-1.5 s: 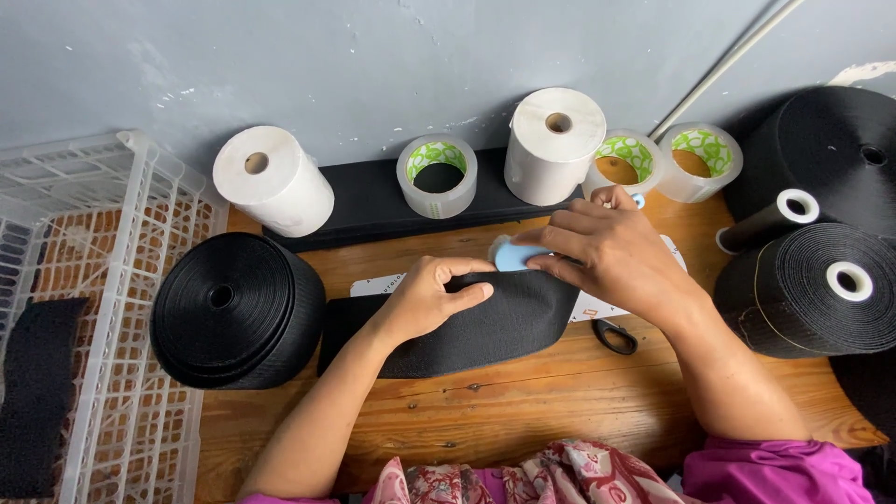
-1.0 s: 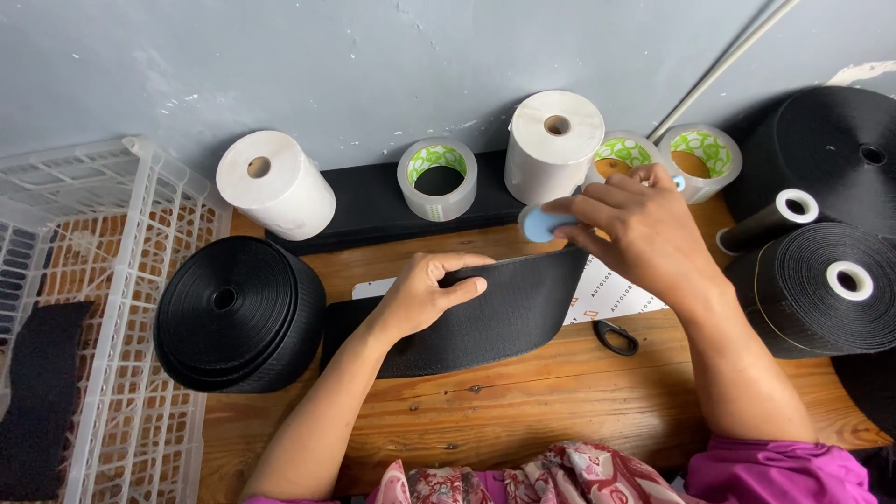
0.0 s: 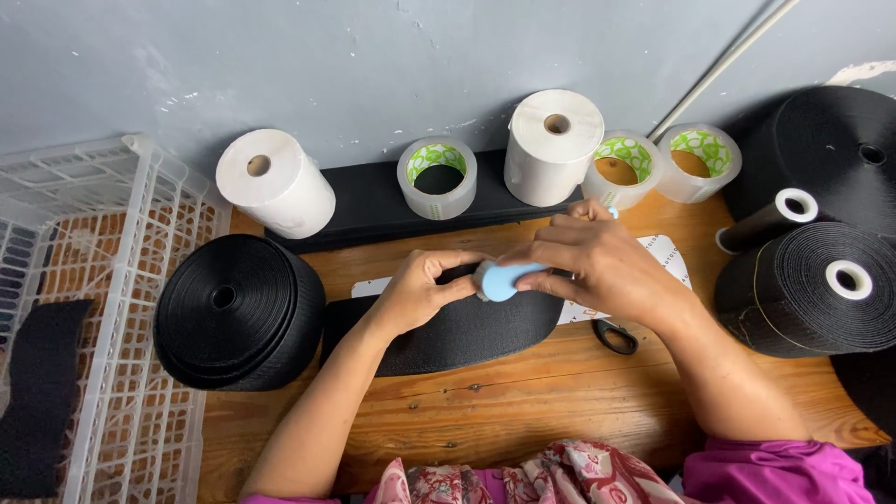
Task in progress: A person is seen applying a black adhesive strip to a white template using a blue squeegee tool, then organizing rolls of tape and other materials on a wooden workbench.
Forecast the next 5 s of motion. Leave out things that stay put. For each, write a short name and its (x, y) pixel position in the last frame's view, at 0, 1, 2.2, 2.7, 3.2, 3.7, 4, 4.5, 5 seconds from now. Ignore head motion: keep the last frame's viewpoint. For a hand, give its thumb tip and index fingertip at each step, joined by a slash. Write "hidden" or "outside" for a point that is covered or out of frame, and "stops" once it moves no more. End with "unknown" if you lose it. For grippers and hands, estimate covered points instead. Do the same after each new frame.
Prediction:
black fabric strip: (451, 328) (454, 324) (452, 326) (453, 325) (462, 320) (475, 320) (476, 317) (486, 321) (457, 317)
light blue brush: (524, 272) (546, 249) (539, 255) (554, 201) (520, 214) (514, 221) stops
left hand: (488, 278)/(498, 252) (487, 280)/(497, 257) (488, 280)/(498, 262) (484, 282)/(495, 257) (491, 270)/(498, 254) (500, 261)/(502, 259) (496, 260)/(500, 258) (491, 266)/(492, 270) (459, 245)/(462, 261)
right hand: (504, 288)/(509, 269) (530, 259)/(530, 241) (535, 265)/(539, 249) (540, 246)/(533, 238) (518, 250)/(520, 258) (514, 257)/(522, 266) (513, 256)/(518, 265) (505, 262)/(508, 269) (508, 261)/(509, 267)

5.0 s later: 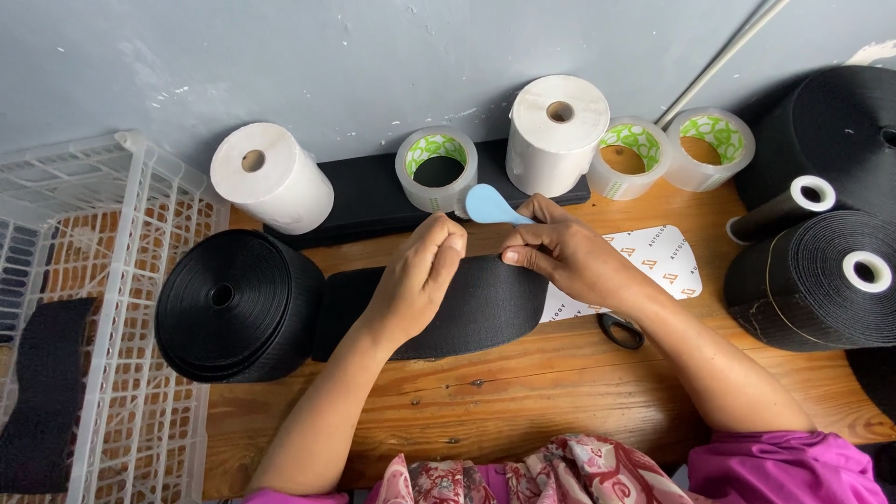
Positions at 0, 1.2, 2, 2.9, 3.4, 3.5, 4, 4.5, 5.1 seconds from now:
black fabric strip: (455, 311) (478, 318) (445, 303) (444, 293) (438, 292) (436, 286) (429, 291) (433, 291) (446, 258)
light blue brush: (507, 213) (500, 215) (508, 208) (550, 220) (525, 246) (552, 202) (540, 222) (545, 202) (572, 174)
left hand: (456, 238)/(459, 255) (476, 263)/(477, 264) (452, 232)/(449, 238) (457, 235)/(466, 232) (449, 235)/(461, 234) (444, 238)/(453, 233) (423, 236)/(439, 236) (410, 239)/(429, 240) (434, 228)/(434, 211)
right hand: (508, 253)/(509, 259) (500, 256)/(501, 260) (504, 249)/(503, 251) (558, 239)/(552, 215) (525, 256)/(518, 244) (558, 214)/(553, 196) (530, 237)/(523, 231) (525, 219)/(523, 214) (545, 214)/(574, 191)

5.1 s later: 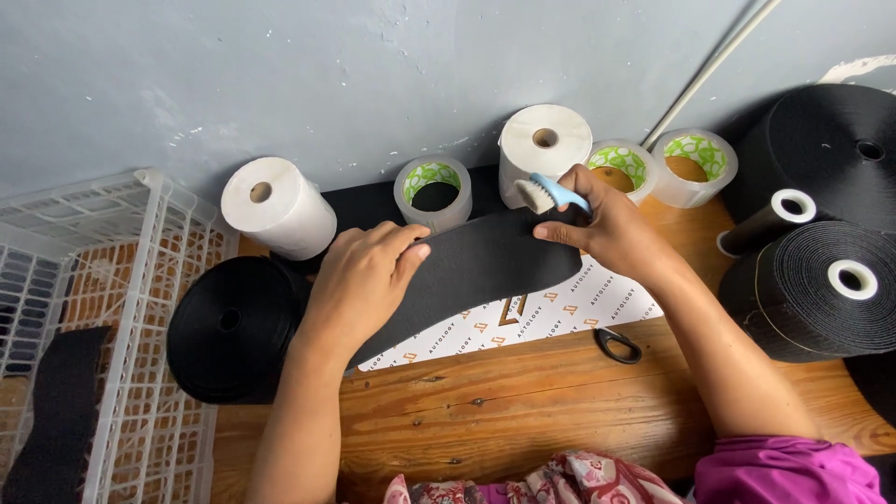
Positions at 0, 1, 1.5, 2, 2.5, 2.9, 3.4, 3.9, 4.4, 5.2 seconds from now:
black fabric strip: (441, 277) (440, 299) (442, 293) (443, 297) (441, 303) (445, 309) (445, 307) (475, 284) (505, 254) (473, 281)
light blue brush: (559, 195) (576, 190) (570, 234) (566, 222) (548, 212) (532, 225) (564, 180) (624, 167) (685, 137) (528, 237)
left hand: (427, 249)/(428, 233) (465, 232)/(478, 216) (457, 229)/(466, 214) (461, 228)/(470, 214) (466, 235)/(478, 221) (474, 239)/(484, 223) (475, 237)/(483, 222) (465, 250)/(459, 227) (454, 240)/(463, 225) (453, 241)/(466, 224)
right hand: (535, 233)/(562, 210) (575, 201)/(589, 185) (571, 247)/(579, 237) (570, 240)/(575, 222) (556, 221)/(570, 211) (536, 235)/(548, 221) (561, 192)/(574, 175) (603, 187)/(627, 178) (670, 157)/(687, 152) (534, 246)/(542, 228)

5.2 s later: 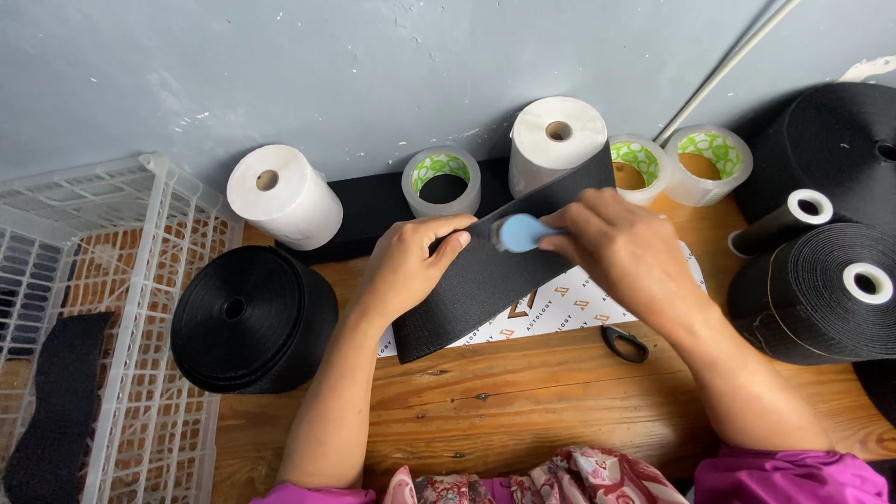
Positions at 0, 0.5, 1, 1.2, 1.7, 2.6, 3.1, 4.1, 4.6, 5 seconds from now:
black fabric strip: (483, 276) (489, 264) (481, 255) (478, 256) (484, 270) (516, 278) (529, 260) (502, 250) (539, 257) (527, 259)
light blue brush: (540, 232) (617, 186) (640, 229) (658, 231) (670, 228) stops
left hand: (464, 235)/(477, 217) (460, 234)/(468, 220) (436, 225)/(445, 205) (434, 228)/(444, 204) (443, 240)/(457, 222) (409, 292)/(407, 265) (376, 299)/(367, 263) (309, 278)/(307, 252) (501, 318)/(530, 236) (498, 290)/(506, 231)
right hand: (546, 241)/(555, 223) (615, 195)/(640, 180) (646, 233)/(645, 234) (669, 230)/(674, 235) (654, 157)/(607, 154) (663, 222)/(679, 212) (703, 194)/(725, 189) (689, 232)/(693, 230) (713, 236)/(708, 235) (722, 237)/(705, 231)

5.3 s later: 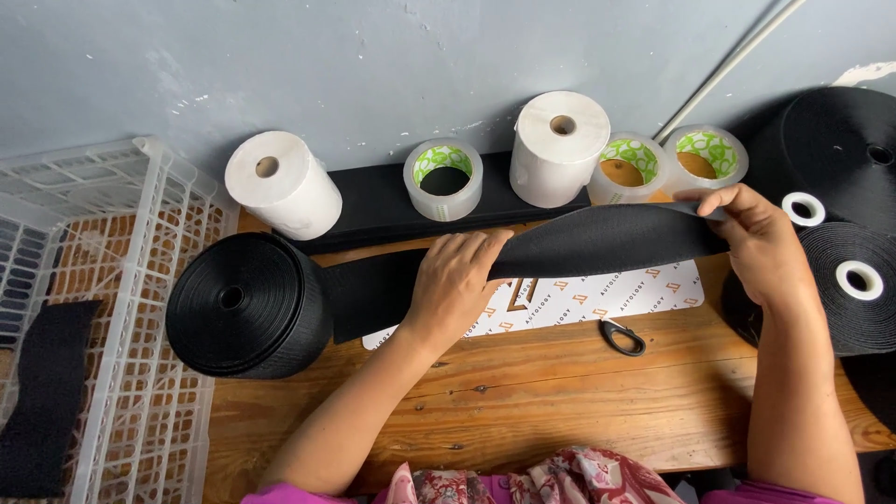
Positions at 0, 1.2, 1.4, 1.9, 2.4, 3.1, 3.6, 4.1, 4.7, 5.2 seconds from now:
black fabric strip: (529, 253) (525, 269) (524, 270) (525, 271) (523, 252) (517, 254) (506, 259) (505, 257) (518, 249) (521, 250)
left hand: (499, 280)/(508, 233) (493, 287)/(494, 264) (497, 287)/(497, 266) (500, 283)/(499, 266) (536, 297)/(531, 271) (491, 254)/(487, 227) (487, 256)/(475, 232) (468, 237)/(471, 226) (387, 199)/(396, 190) (366, 194)/(372, 181)
right hand: (716, 210)/(705, 215) (541, 271)/(541, 261) (537, 276)/(544, 264) (529, 284)/(535, 270) (536, 260)/(562, 265) (531, 266)/(538, 260) (520, 267)/(530, 261) (530, 266)/(543, 267) (549, 255)/(558, 261) (554, 254)/(568, 262)

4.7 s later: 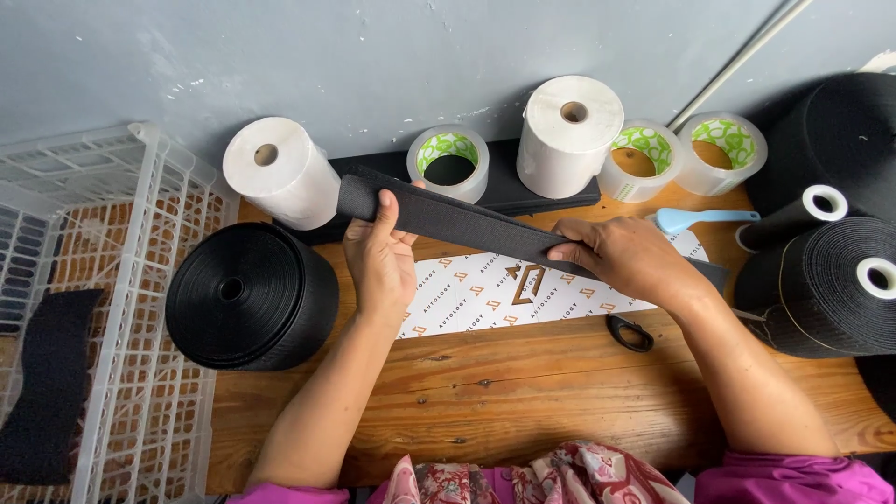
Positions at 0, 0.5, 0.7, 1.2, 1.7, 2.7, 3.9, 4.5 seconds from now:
black fabric strip: (525, 241) (529, 242) (532, 241) (522, 252) (509, 255) (510, 249) (525, 242) (507, 222)
left hand: (389, 188)/(400, 179) (368, 182)/(374, 169) (394, 196)/(387, 164) (378, 183)/(373, 177) (505, 259)/(499, 251) (365, 176)/(369, 176) (495, 249)/(483, 227) (462, 238)/(453, 224)
right hand: (557, 248)/(566, 254) (563, 247)/(577, 255) (565, 243)/(578, 255) (550, 257)/(557, 261) (530, 258)/(553, 274) (550, 258)/(558, 271) (512, 271)/(511, 263) (547, 228)/(544, 231)

